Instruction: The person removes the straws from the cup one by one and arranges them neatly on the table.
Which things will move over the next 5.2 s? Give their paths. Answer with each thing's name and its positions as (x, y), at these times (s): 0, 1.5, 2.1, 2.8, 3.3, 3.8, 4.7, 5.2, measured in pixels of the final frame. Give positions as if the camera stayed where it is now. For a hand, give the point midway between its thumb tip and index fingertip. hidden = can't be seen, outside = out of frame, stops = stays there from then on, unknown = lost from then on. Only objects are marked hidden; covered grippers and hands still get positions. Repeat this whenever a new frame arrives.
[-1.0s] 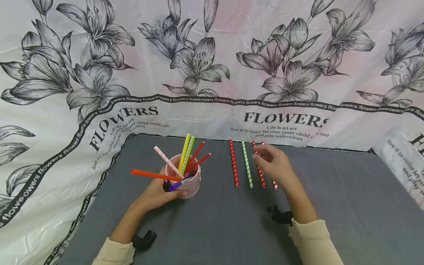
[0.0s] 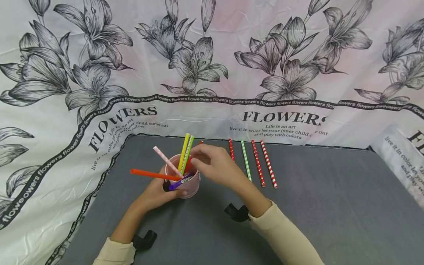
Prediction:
yellow straw: (183, 153) (170, 154) (171, 150) (182, 145) (190, 141) (209, 129) (249, 128) (267, 135)
right hand: (194, 159) (175, 169) (177, 162) (181, 154) (188, 147) (206, 136) (250, 130) (269, 137)

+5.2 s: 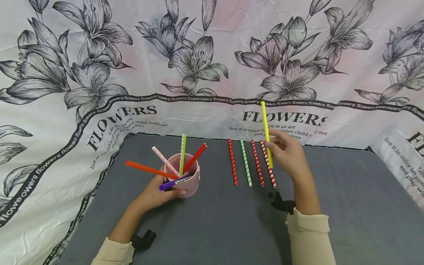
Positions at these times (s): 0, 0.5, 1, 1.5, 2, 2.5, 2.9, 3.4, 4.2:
yellow straw: (267, 135) (275, 145) (280, 151) (280, 157) (279, 161) stops
right hand: (269, 137) (279, 146) (282, 152) (283, 158) (282, 162) (281, 164) (281, 163) (278, 159) (247, 149)

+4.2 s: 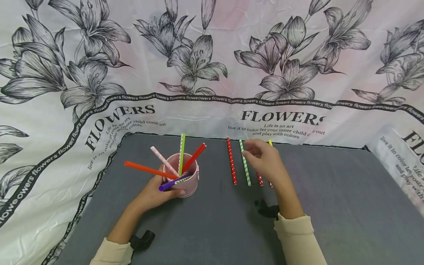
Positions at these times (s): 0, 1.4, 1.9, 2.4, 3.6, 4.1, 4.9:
pale pink patterned straw: (166, 163) (166, 163) (166, 163) (166, 162) (168, 159) (168, 157) (173, 149)
right hand: (247, 148) (182, 167) (177, 168) (171, 169) (172, 167) (172, 165) (175, 153)

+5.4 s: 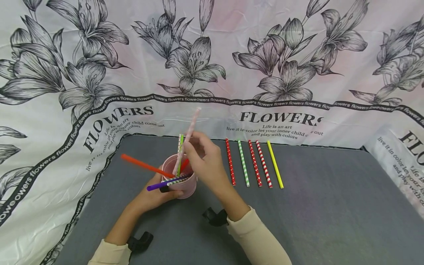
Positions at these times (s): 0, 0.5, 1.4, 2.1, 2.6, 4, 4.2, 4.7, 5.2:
pale pink patterned straw: (187, 141) (204, 135) (230, 135) (255, 138) (271, 144) (285, 159) (285, 159) (286, 162) (285, 163)
right hand: (188, 141) (205, 135) (232, 134) (257, 136) (274, 140) (288, 155) (289, 157) (289, 159) (289, 161)

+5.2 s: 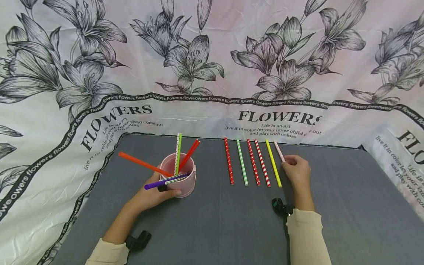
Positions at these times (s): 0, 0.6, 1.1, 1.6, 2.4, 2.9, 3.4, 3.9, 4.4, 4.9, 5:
purple straw: (164, 182) (164, 182) (164, 182) (164, 182) (164, 182) (164, 182) (159, 176) (156, 171) (155, 169) (152, 166) (154, 165)
right hand: (287, 160) (288, 161) (289, 162) (287, 149) (208, 165) (179, 177) (172, 177) (174, 174) (178, 176) stops

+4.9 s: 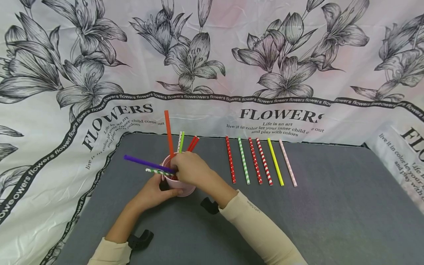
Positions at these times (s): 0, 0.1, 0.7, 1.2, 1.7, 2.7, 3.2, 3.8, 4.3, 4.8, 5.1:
purple straw: (154, 166) (155, 164) (153, 150) (169, 131) (188, 125) (227, 134) (244, 138) (277, 134) (294, 141) (301, 150) (304, 160)
right hand: (181, 175) (180, 175) (174, 168) (176, 154) (190, 146) (231, 145) (247, 146) (279, 141) (297, 145) (305, 155) (308, 165)

